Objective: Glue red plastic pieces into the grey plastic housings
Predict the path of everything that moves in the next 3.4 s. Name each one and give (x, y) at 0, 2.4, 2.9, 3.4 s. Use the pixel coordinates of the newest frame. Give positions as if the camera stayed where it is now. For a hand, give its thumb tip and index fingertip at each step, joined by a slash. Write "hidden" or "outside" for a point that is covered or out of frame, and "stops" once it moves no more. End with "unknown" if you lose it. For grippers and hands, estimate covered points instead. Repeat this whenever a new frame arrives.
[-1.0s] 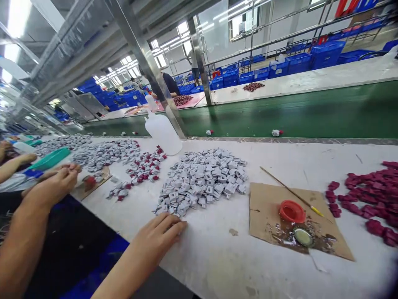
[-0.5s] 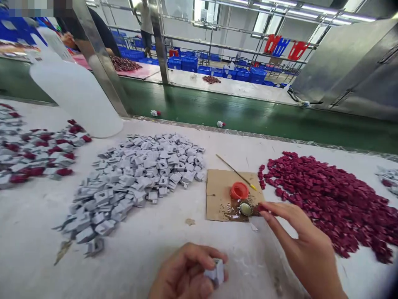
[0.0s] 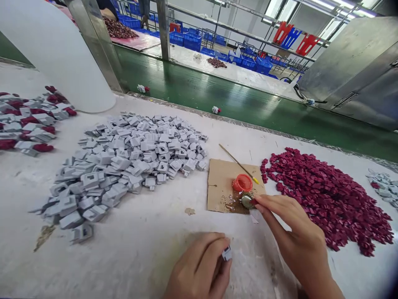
grey plastic housing: (227, 253) (242, 107) stops
left hand: (218, 256)/(229, 242) (84, 249)/(85, 232) unknown

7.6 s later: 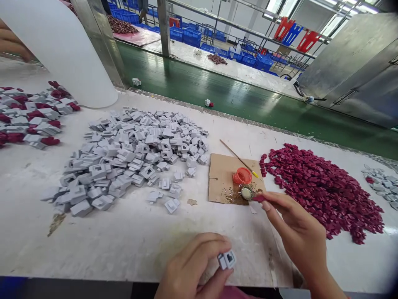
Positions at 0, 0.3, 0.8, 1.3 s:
red plastic piece: (258, 198) (239, 246) (234, 246) (228, 245)
right hand: (264, 207)/(262, 197) (251, 256)/(244, 250) (246, 256)/(239, 253) (241, 259)/(232, 259)

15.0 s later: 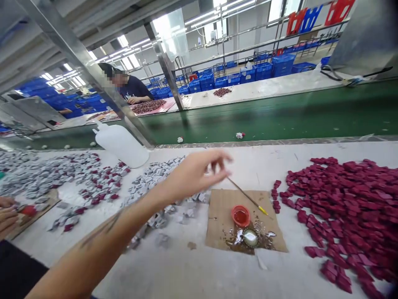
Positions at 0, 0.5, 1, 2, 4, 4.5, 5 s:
grey plastic housing: hidden (175, 272) outside outside (229, 139) stops
red plastic piece: hidden (295, 283) (246, 241) outside hidden hidden hidden
red plastic piece: hidden hidden hidden hidden hidden (253, 245) (244, 243)
left hand: (226, 171)/(227, 167) (166, 276)/(175, 262) outside outside (173, 227)/(183, 223) unknown

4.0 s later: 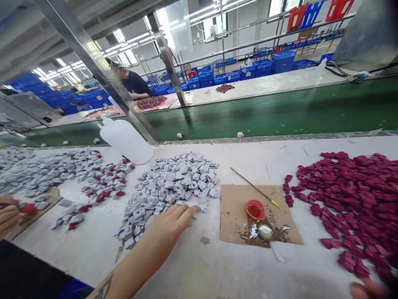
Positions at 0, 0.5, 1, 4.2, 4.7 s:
grey plastic housing: hidden hidden outside (199, 144) (199, 144)
red plastic piece: hidden (272, 236) (262, 235) (202, 145) (202, 145)
red plastic piece: hidden hidden hidden (267, 233) (259, 229)

